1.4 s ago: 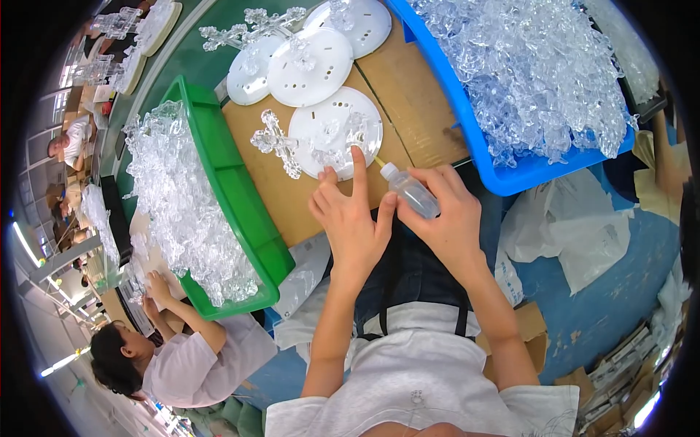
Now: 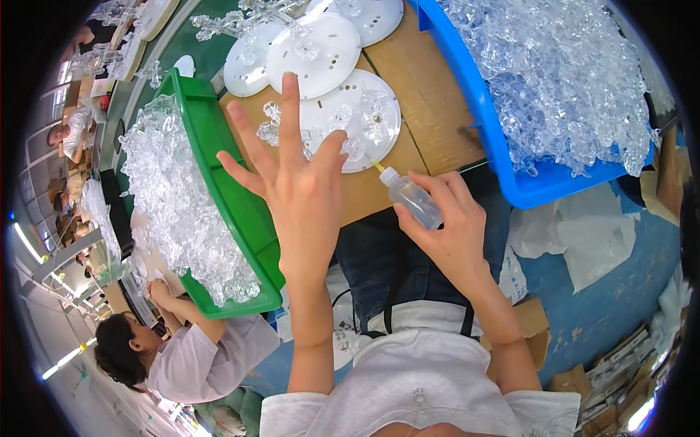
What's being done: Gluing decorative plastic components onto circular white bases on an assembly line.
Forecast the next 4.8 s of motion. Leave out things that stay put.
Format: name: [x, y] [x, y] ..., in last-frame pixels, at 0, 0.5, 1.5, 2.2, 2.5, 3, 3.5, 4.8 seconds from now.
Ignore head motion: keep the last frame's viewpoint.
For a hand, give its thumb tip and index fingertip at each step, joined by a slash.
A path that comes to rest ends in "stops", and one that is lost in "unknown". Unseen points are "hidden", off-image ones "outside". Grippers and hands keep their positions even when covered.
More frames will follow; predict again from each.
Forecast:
small glue bottle with yellow nozzle: [413, 201] [411, 205] [410, 205] [417, 124] [419, 97] [421, 111] stops
white round base with clear cross: [350, 120] [350, 120] [351, 120] [350, 121] [345, 127] [327, 128] [256, 162] hidden
right hand: [405, 208]/[416, 179] [401, 211]/[413, 182] [403, 210]/[413, 181] [412, 135]/[434, 102] [408, 103]/[440, 76] [418, 143]/[468, 95] [319, 136]/[312, 118] outside

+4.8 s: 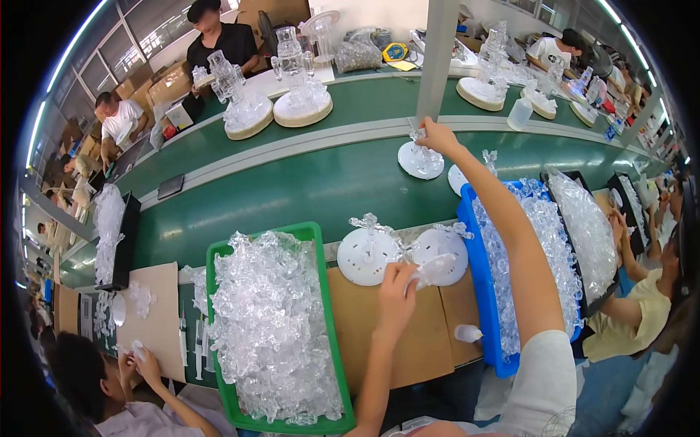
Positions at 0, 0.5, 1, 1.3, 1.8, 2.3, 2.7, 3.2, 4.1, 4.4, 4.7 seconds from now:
white round base with clear cross: [420, 160] [454, 179] [454, 179] [454, 179] [454, 179] [454, 179] [454, 179] [454, 179] hidden hidden hidden
white round base with clear cross: [413, 273] [405, 328] [390, 341] [386, 346] [383, 327] [388, 324] [391, 327] [394, 332] [410, 339] stops
white round base with clear cross: [462, 179] [479, 172] [498, 127] [428, 219] [425, 290] stops
clear plastic figurine: hidden hidden hidden hidden hidden [283, 299] [351, 344] [414, 352] [404, 350] [401, 349] [395, 352]
left hand: [413, 281]/[411, 262] [397, 353]/[407, 348] [382, 372]/[393, 356] [385, 379]/[390, 362] [402, 367]/[383, 345] [412, 361]/[391, 340] [417, 366]/[397, 346] [406, 375]/[392, 355] [418, 389]/[414, 370] stops
right hand: [416, 143]/[422, 127] [491, 160]/[500, 149] [521, 106]/[520, 99] [477, 181]/[467, 165] [445, 268]/[433, 255] [280, 309]/[288, 286] [360, 348]/[344, 329] [411, 357]/[413, 342] [410, 361]/[418, 342] [405, 362]/[413, 347] [397, 363]/[406, 353]

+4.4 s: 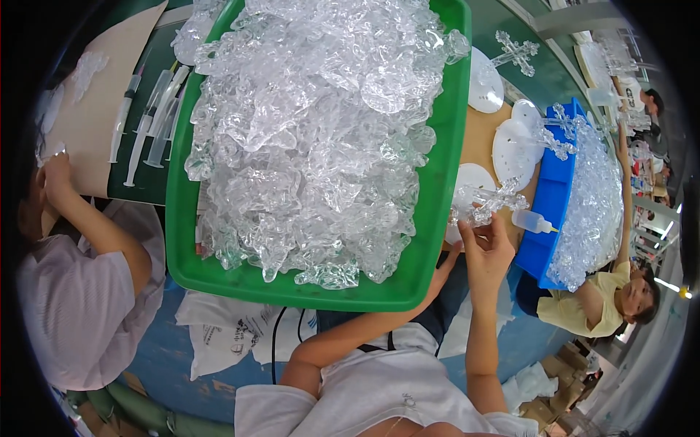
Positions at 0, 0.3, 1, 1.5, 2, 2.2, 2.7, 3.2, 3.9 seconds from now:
white round base with clear cross: [466, 202] [465, 201] [455, 188] [448, 188] [451, 190] [454, 192] [455, 192] [453, 193] [450, 190]
small clear plastic ornament: hidden hidden hidden [603, 219] [522, 222] [481, 224] [486, 220] [481, 221] [478, 216]
left hand: [442, 262]/[456, 242] [447, 261]/[458, 240] [447, 252]/[445, 223] [439, 251]/[439, 222] [439, 255]/[447, 225] [443, 256]/[448, 226] [444, 257]/[451, 228] [443, 259]/[447, 230] [432, 247]/[445, 218]
right hand: [463, 226]/[477, 211] [457, 223]/[472, 214] [567, 227]/[576, 213] [599, 220]/[596, 211] [463, 229]/[478, 219] [463, 230]/[479, 222] [483, 229]/[488, 212] [471, 230]/[475, 214] [501, 221]/[521, 218]

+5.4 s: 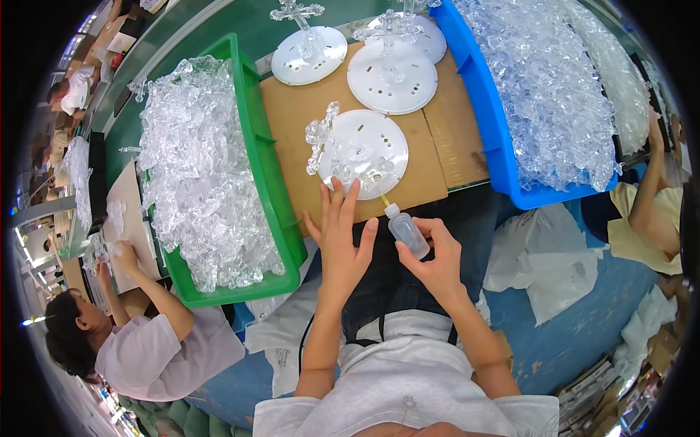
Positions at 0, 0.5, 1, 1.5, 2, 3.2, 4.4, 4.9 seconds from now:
small glue bottle with yellow nozzle: [407, 233] [405, 233] [425, 237] [419, 229] [417, 228] [457, 146] stops
white round base with clear cross: [362, 153] [362, 154] [384, 156] [390, 155] [389, 155] [381, 155] outside outside
clear plastic figurine: [341, 164] [341, 164] [341, 164] [366, 176] [365, 176] [370, 177] hidden hidden
left hand: [376, 221]/[356, 183] [377, 222]/[358, 185] [368, 214]/[363, 198] [369, 189]/[357, 168] [370, 190]/[356, 168] [374, 187]/[369, 168] [345, 207]/[339, 192] [355, 209]/[341, 194]
right hand: [401, 244]/[414, 224] [399, 243]/[413, 222] [418, 247]/[432, 224] [410, 243]/[423, 221] [408, 242]/[421, 220] [446, 167]/[481, 140] outside outside

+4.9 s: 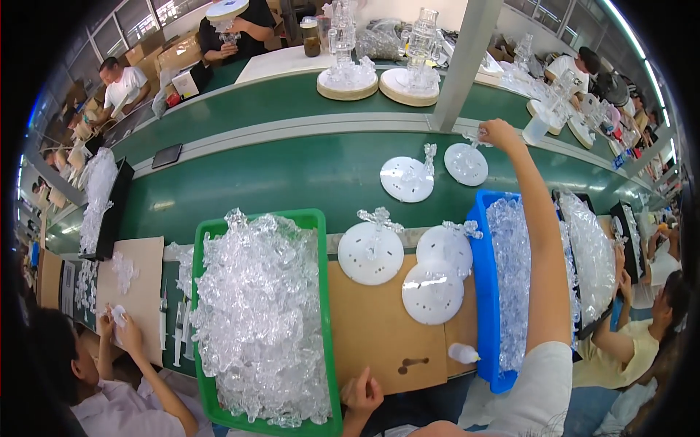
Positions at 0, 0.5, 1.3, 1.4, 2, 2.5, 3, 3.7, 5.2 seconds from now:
white round base with clear cross: [466, 164] [498, 188] [498, 188] [498, 188] [498, 188] [498, 188] [498, 188] hidden hidden
white round base with clear cross: [432, 292] [432, 292] [382, 333] [389, 331] [382, 343] [386, 338] [387, 343] stops
white round base with clear cross: [407, 178] [446, 163] [430, 289] stops
clear plastic figurine: hidden hidden hidden [308, 256] [395, 384] [422, 351] [395, 347] [388, 347] [372, 351]
left hand: [373, 377]/[367, 367] [374, 372]/[371, 364] [388, 379]/[378, 358] [392, 378]/[382, 357] [399, 390]/[391, 363] [381, 375]/[376, 356] [405, 389]/[394, 372] [399, 389]/[398, 373] [394, 388]/[386, 370]
right hand: [482, 140]/[481, 132] [453, 137]/[462, 129] [346, 281]/[327, 262] [318, 266]/[303, 251] [401, 393]/[402, 378] [425, 353]/[419, 346] [387, 360]/[398, 353] [379, 360]/[392, 354] [521, 313]/[526, 296]

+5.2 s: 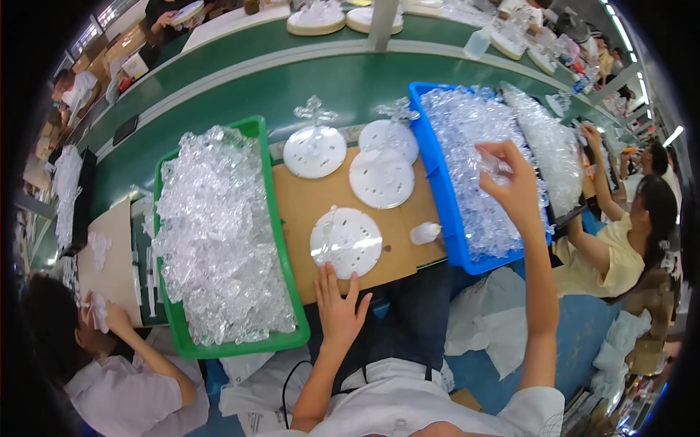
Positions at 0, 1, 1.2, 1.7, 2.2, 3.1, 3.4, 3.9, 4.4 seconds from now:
small glue bottle with yellow nozzle: [424, 233] [424, 233] [424, 233] [395, 294] [390, 292] [403, 289] stops
white round base with clear cross: [346, 243] [346, 243] [347, 242] [347, 241] [351, 239] [360, 235] [366, 235] stops
clear plastic figurine: [334, 250] [334, 250] [334, 250] [334, 250] [334, 250] [334, 250] [334, 250] [334, 250] [346, 257]
small clear plastic ornament: [491, 164] [364, 252] stops
right hand: [480, 179]/[481, 160] [396, 267]/[403, 248] [413, 255]/[437, 238] [385, 309]/[397, 287] [380, 307]/[391, 286] [392, 304]/[402, 284] [395, 306]/[406, 285] [388, 307]/[397, 285] [388, 307]/[395, 284]

